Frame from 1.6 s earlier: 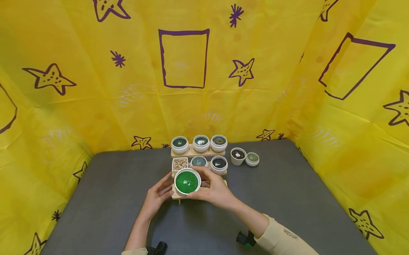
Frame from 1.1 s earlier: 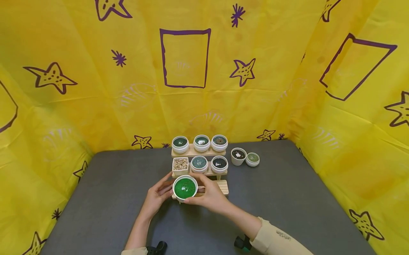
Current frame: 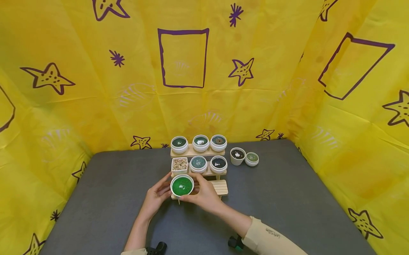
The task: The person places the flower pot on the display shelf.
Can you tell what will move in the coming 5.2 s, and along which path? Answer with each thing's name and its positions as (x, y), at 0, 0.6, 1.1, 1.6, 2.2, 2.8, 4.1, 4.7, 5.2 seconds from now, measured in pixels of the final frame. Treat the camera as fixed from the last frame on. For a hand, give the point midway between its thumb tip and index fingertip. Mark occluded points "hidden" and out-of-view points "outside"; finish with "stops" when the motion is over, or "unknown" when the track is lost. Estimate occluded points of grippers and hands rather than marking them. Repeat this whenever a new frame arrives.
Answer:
right hand: (179, 188) (179, 188) (180, 187) (189, 190) (213, 191) (240, 174) (252, 158) stops

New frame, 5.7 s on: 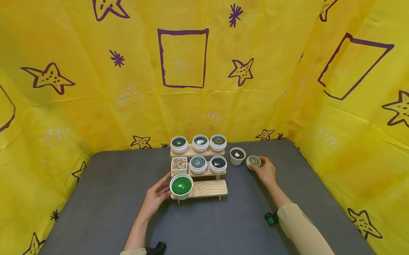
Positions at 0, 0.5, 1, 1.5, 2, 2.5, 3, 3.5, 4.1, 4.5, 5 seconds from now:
small white pot with pale green filling: (254, 162) (252, 166) (245, 170) (236, 178) (226, 187) (213, 188) (205, 187) stops
right hand: (254, 162) (253, 166) (243, 171) (235, 179) (224, 188) (210, 190) (202, 188) stops

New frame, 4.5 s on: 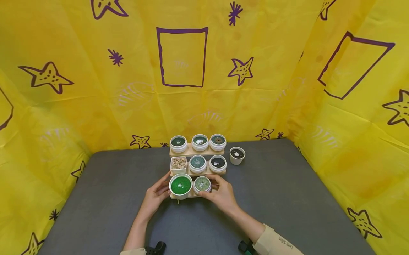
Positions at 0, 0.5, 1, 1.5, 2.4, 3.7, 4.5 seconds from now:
right hand: (199, 187) (200, 186) (215, 185) (228, 179) (242, 157) stops

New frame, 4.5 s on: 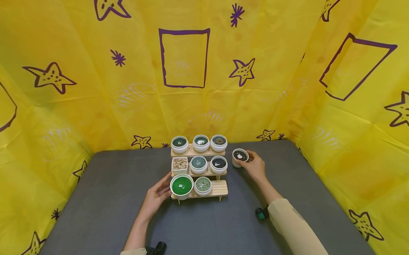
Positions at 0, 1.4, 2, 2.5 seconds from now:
tapered white pot with black filling: (240, 157) (238, 175) (233, 183) (226, 184)
right hand: (240, 157) (239, 175) (233, 183) (226, 184)

